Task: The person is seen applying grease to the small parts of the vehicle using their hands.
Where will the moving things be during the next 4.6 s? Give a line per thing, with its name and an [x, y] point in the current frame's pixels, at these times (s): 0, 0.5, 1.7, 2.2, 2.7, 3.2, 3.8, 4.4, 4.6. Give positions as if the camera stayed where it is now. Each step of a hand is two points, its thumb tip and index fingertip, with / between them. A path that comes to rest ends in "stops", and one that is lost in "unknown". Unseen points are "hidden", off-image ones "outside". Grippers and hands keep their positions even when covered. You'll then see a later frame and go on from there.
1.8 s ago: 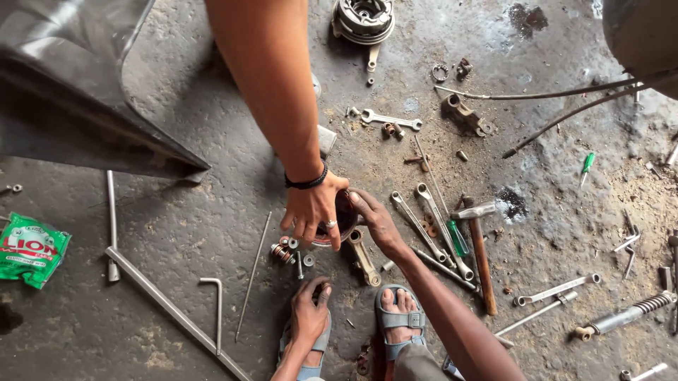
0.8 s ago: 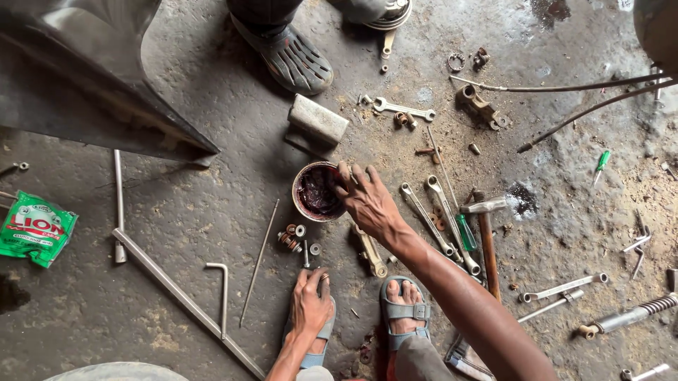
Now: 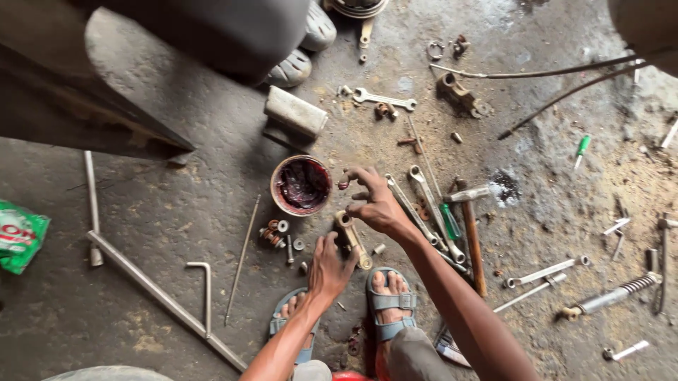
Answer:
metal link arm with two eyes: [354, 240] [358, 241] [347, 271] [343, 277] [345, 281] [348, 286] [341, 277] [342, 277] [337, 273]
left hand: [358, 249]/[333, 232] [367, 243]/[350, 243] [354, 280]/[347, 279] [347, 281]/[342, 279] [351, 287]/[347, 279] [350, 297]/[348, 289] [351, 289]/[336, 293] [349, 289]/[342, 286] [346, 285]/[333, 289]
right hand: [348, 212]/[343, 185] [347, 225]/[329, 191] [369, 283]/[370, 258] [364, 298]/[379, 235] [374, 302]/[350, 258] [383, 288]/[352, 264] [388, 305]/[356, 264] [366, 313]/[350, 258] [380, 323]/[345, 270]

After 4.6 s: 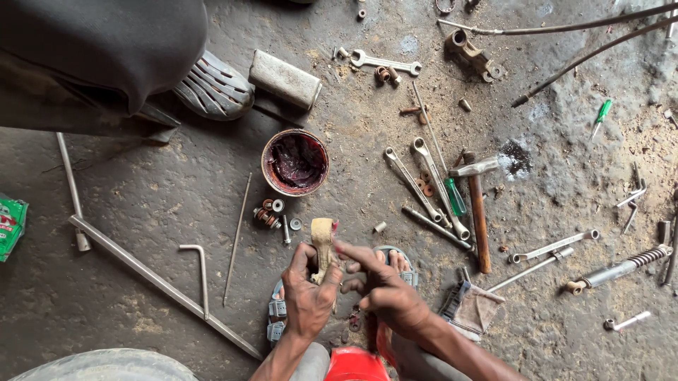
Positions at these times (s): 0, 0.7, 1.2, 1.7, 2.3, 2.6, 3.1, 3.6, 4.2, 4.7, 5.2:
metal link arm with two eyes: [323, 259] [323, 277] [327, 285] [325, 289] [328, 287] [336, 285] [337, 286] [342, 285] [341, 278] [338, 274] [339, 282]
left hand: [338, 263]/[324, 267] [328, 272]/[329, 261] [332, 279]/[333, 269] [326, 282]/[331, 276] [329, 280]/[331, 272] [341, 280]/[342, 275] [343, 283]/[340, 281] [350, 287]/[346, 284] [348, 278]/[343, 275] [345, 281]/[343, 273] [341, 284]/[341, 274]
right hand: [372, 305]/[337, 247] [365, 284]/[350, 245] [375, 273]/[348, 238] [387, 254]/[360, 240] [395, 274]/[368, 247] [376, 271]/[356, 243] [391, 278]/[366, 246] [390, 270]/[360, 250] [356, 311]/[354, 229] [334, 311]/[349, 231] [353, 286]/[362, 222]

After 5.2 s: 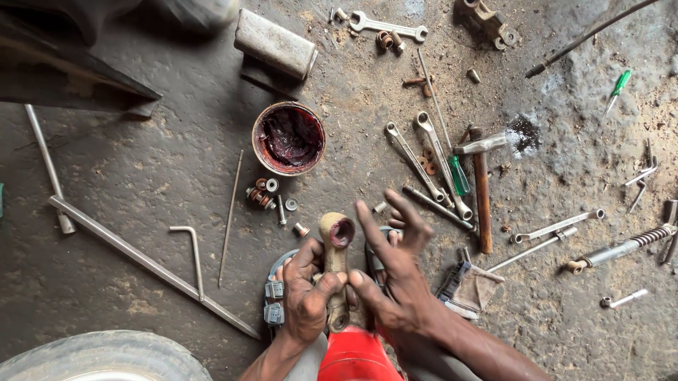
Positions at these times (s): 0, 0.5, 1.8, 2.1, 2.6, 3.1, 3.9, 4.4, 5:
metal link arm with two eyes: [336, 270] [336, 273] [339, 267] [331, 262] [335, 267] [335, 266] [322, 285] [322, 286] [328, 289]
left hand: [338, 273]/[338, 261] [339, 275]/[339, 268] [344, 273]/[339, 265] [346, 262]/[327, 264] [344, 269]/[336, 266] [342, 271]/[330, 270] [326, 278]/[337, 270] [322, 281]/[330, 277] [331, 283]/[337, 279]
right hand: [351, 278]/[363, 209] [345, 272]/[342, 228] [348, 292]/[355, 232] [360, 295]/[339, 236] [359, 289]/[344, 206] [338, 292]/[342, 214] [360, 300]/[356, 232] [368, 305]/[373, 228] [378, 304]/[370, 246]

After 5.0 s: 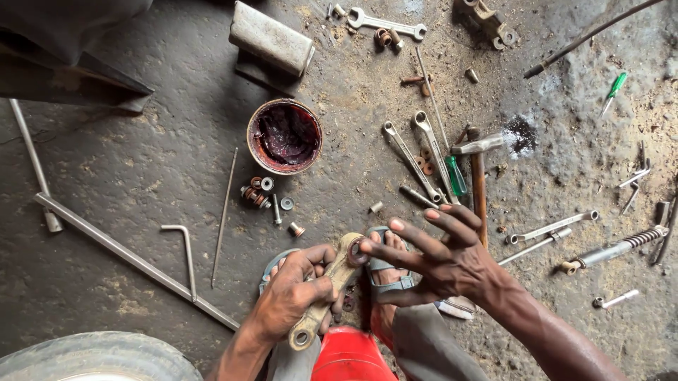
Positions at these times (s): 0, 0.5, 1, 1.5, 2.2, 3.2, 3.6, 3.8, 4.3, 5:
metal link arm with two eyes: [327, 290] [324, 287] [339, 287] [341, 287] [336, 283] [336, 244] stops
small copper flanged bushing: [297, 229] [297, 229] [297, 229] [297, 229] [297, 229] [297, 229] [295, 239] [304, 242] [330, 250] [328, 234]
left hand: [330, 285]/[336, 280] [324, 279]/[338, 268] [343, 283]/[352, 269] [345, 286]/[346, 277] [335, 276]/[344, 267] [339, 247]/[328, 242] [308, 243]/[296, 222] [305, 240]/[300, 226] [333, 246]/[336, 234] [326, 241]/[322, 230]
right hand: [377, 305]/[370, 247] [371, 320]/[378, 249] [349, 317]/[373, 237] [348, 327]/[358, 242] [356, 313]/[372, 257] [382, 248]/[404, 214] [382, 248]/[402, 215] [376, 249]/[396, 216] [337, 251]/[348, 212] [337, 231]/[352, 200]

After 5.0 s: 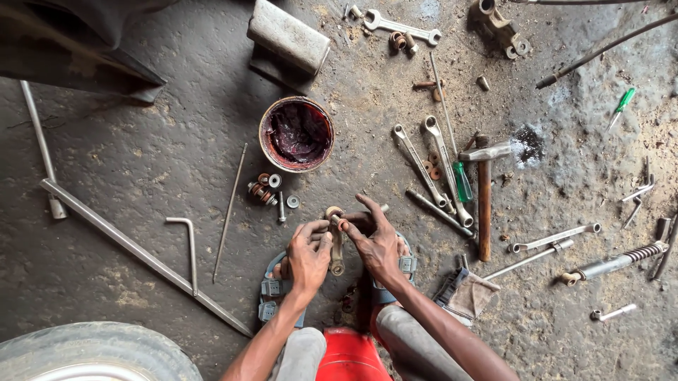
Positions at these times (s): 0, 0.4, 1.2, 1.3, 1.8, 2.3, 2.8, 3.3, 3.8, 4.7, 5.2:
metal link arm with two eyes: [336, 242] [336, 238] [335, 233] [335, 233] [333, 233] [331, 230] [335, 229] [341, 220] [342, 218] [346, 215] [349, 213]
wooden-handled hammer: [484, 195] [484, 195] [484, 195] [484, 195] [484, 195] [484, 195] [484, 195] [484, 195] [487, 198] [392, 227] [393, 220]
small copper flanged bushing: [342, 224] [338, 219] [336, 216] [336, 215] [336, 215] [335, 219] [340, 214] [349, 202] [351, 191] stops
left hand: [329, 234]/[326, 223] [341, 238]/[323, 227] [342, 239]/[328, 229] [341, 240]/[327, 230] [347, 238]/[332, 225] [337, 226]/[335, 227] [341, 223]/[338, 228] [351, 209]/[345, 216] [348, 210]/[342, 204] [352, 215]/[348, 212] [351, 213]/[349, 209]
right hand: [342, 225]/[359, 194] [346, 222]/[359, 194] [333, 226]/[359, 187] [335, 225]/[359, 187] [341, 220]/[366, 180] [345, 223]/[365, 183] [347, 222]/[368, 188] [423, 197]/[462, 176] [480, 209]/[512, 174] [396, 253]/[411, 216] [399, 249]/[416, 214]

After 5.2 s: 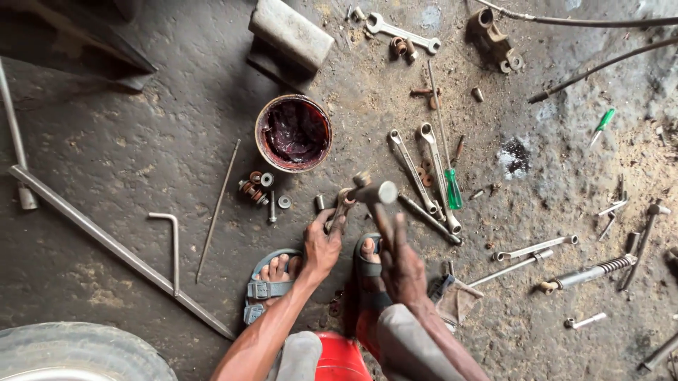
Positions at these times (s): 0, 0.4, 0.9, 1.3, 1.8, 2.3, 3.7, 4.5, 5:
metal link arm with two eyes: [339, 215] [339, 216] [338, 215] [337, 215] [339, 216] [340, 222] [249, 282] [248, 284] [258, 278]
wooden-handled hammer: [383, 223] [380, 226] [382, 225] [381, 224] [401, 221] [433, 223] [424, 223] stops
small copper flanged bushing: [255, 177] [255, 177] [255, 177] [255, 177] [255, 177] [255, 177] hidden hidden [289, 199]
left hand: [341, 216]/[338, 211] [342, 217]/[339, 213] [342, 215]/[340, 211] [340, 216]/[336, 210] [343, 213]/[341, 217] [345, 209]/[344, 234] [255, 268]/[252, 253] [252, 268]/[254, 260] [263, 265]/[266, 256]
right hand: [387, 253]/[405, 218] [387, 254]/[400, 220] [386, 253]/[402, 219] [384, 249]/[394, 220] [396, 245]/[432, 217] [423, 234]/[466, 208] [274, 203]/[241, 169] [277, 195]/[253, 165] [291, 207]/[304, 157]

